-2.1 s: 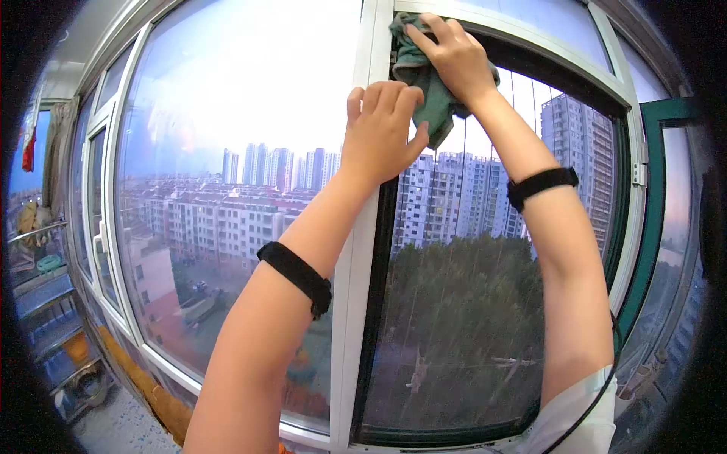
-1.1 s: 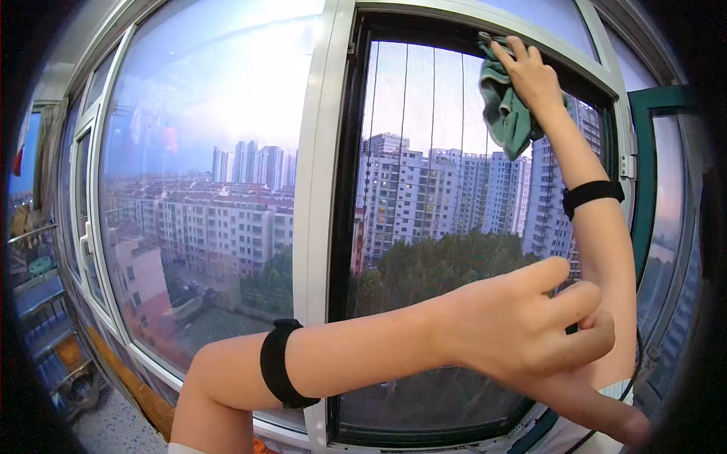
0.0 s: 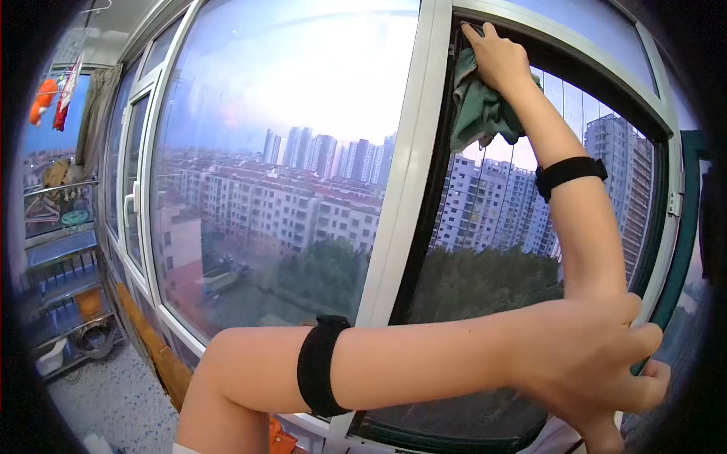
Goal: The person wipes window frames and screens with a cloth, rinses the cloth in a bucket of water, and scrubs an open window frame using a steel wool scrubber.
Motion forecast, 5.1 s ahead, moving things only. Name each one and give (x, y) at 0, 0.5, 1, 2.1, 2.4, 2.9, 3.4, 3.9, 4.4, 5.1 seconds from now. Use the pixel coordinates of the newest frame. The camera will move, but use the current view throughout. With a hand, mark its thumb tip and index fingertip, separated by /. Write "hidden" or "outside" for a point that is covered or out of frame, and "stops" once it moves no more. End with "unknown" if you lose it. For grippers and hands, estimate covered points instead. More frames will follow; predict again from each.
green cleaning cloth: (482, 100) (550, 118) (630, 169) (536, 101) (483, 83) (493, 86) (602, 137) (641, 178) (643, 182) (633, 252)
left hand: (598, 426)/(619, 398) (613, 436)/(654, 374) (637, 395)/(670, 363) (656, 385)/(630, 403) outside/(583, 450) (567, 453)/(586, 448) (611, 375)/(599, 383) (618, 381)/(615, 381) (599, 363)/(591, 361) (591, 351)/(597, 344)
right hand: (483, 45)/(466, 21) (554, 65)/(530, 41) (647, 132)/(633, 100) (534, 40)/(525, 27) (482, 26)/(476, 17) (483, 29)/(483, 29) (611, 91)/(610, 85) (656, 133)/(664, 123) (662, 140)/(668, 134) (655, 214)/(663, 200)

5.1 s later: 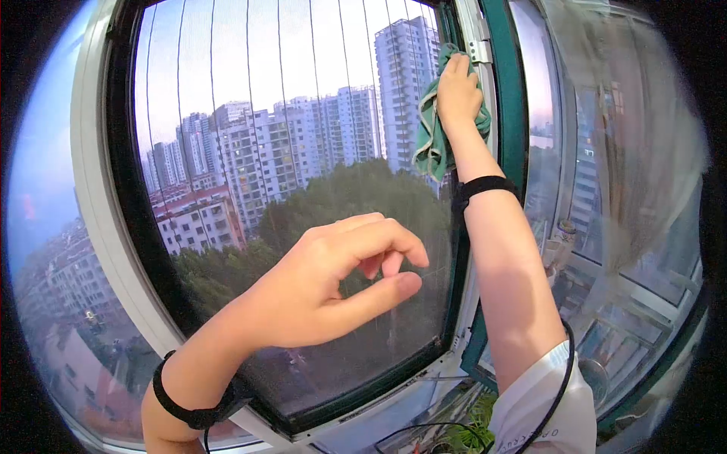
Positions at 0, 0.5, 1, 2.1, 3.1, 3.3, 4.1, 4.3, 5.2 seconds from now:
green cleaning cloth: (438, 118) (446, 167) (448, 244) (441, 87) (442, 97) (443, 141) (443, 263) (439, 296) (431, 357)
left hand: (405, 280)/(415, 263) (420, 258)/(421, 246) (391, 234)/(385, 229) (371, 241)/(370, 229) (369, 255)/(369, 243) (365, 245)/(365, 234) (378, 304)/(381, 294) (379, 318)/(381, 308) (364, 315)/(368, 297)
right hand: (453, 69)/(461, 53) (466, 124)/(476, 107) (467, 219)/(477, 199) (460, 48)/(456, 28) (443, 48)/(448, 38) (447, 83)/(460, 68) (458, 246)/(466, 217) (454, 286)/(461, 260) (436, 340)/(437, 331)

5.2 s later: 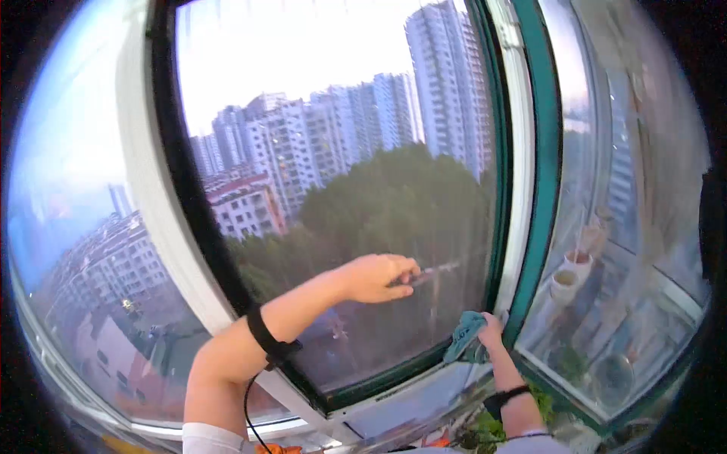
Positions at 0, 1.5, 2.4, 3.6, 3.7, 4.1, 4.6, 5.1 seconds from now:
green cleaning cloth: (468, 338) (189, 44) (246, 304) (392, 389) (394, 388) (333, 414) (414, 370) (455, 345)
left hand: (408, 289)/(412, 273) (176, 163)/(153, 120) (231, 364)/(195, 329) (337, 438)/(326, 419) (326, 443)/(316, 427) unknown
right hand: (475, 322)/(475, 312) outside (231, 278)/(247, 235) (410, 387)/(404, 384) (414, 387)/(406, 382) (348, 417)/(339, 406) (429, 367)/(418, 364) (455, 355)/(451, 344)

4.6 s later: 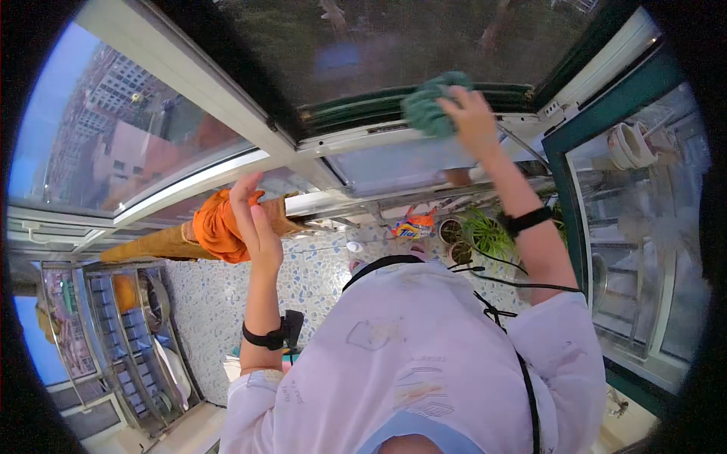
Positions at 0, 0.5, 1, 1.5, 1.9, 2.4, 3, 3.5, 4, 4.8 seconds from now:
green cleaning cloth: (434, 106) (495, 103) hidden hidden hidden hidden hidden (564, 54) (542, 93) hidden
left hand: (251, 200)/(251, 172) (298, 187)/(302, 158) (339, 143)/(343, 95) unknown
right hand: (456, 111)/(441, 99) (490, 115)/(490, 98) unknown

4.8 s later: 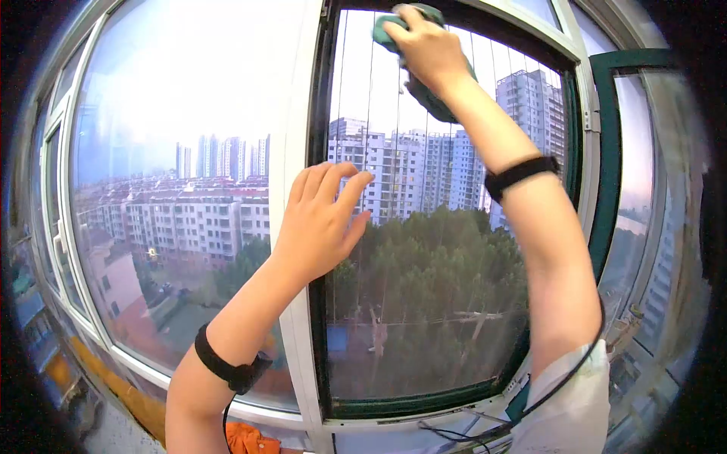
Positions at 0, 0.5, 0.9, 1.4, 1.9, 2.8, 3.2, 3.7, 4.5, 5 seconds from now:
green cleaning cloth: (418, 61) (389, 17) (496, 44) (561, 78) (564, 85) (381, 19) (450, 36) (555, 88) (529, 86) (396, 62)
left hand: (363, 209)/(368, 175) (388, 215)/(403, 182) (424, 207)/(438, 172) (458, 207)/(474, 172) (444, 219)/(459, 179) (392, 240)/(404, 201) (431, 239)/(442, 203) (446, 257)/(460, 221) (331, 219)/(339, 189) (339, 196)/(356, 171)
right hand: (405, 45)/(401, 33) (356, 2)/(359, 3) (482, 36)/(473, 27) (551, 65)/(549, 60) (554, 58)/(559, 59) outside (435, 27)/(427, 7) (558, 65)/(554, 52) (525, 68)/(516, 49) (355, 40)/(353, 24)

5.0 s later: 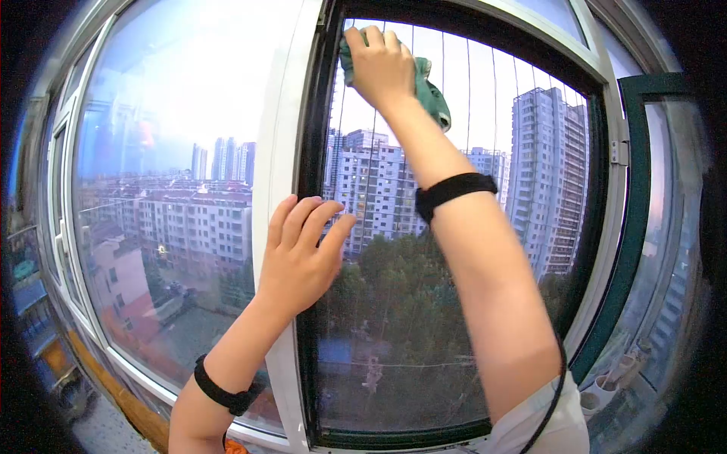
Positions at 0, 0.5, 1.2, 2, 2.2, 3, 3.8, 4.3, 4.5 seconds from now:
green cleaning cloth: (404, 79) (579, 153) (408, 193) (500, 287) (382, 333) (517, 362) (341, 432) (435, 434) (484, 422)
left hand: (326, 240)/(346, 214) (321, 238)/(341, 215) (372, 338)/(395, 322) (329, 438)/(349, 427) (349, 444)/(368, 434) outside outside outside outside
right hand: (358, 54)/(355, 35) (584, 128)/(580, 101) (349, 163)/(343, 153) (514, 244)/(512, 228) (363, 327)/(359, 312) (534, 353)/(541, 334) (337, 431)/(329, 418) (438, 436)/(428, 429) (487, 421)/(487, 412)

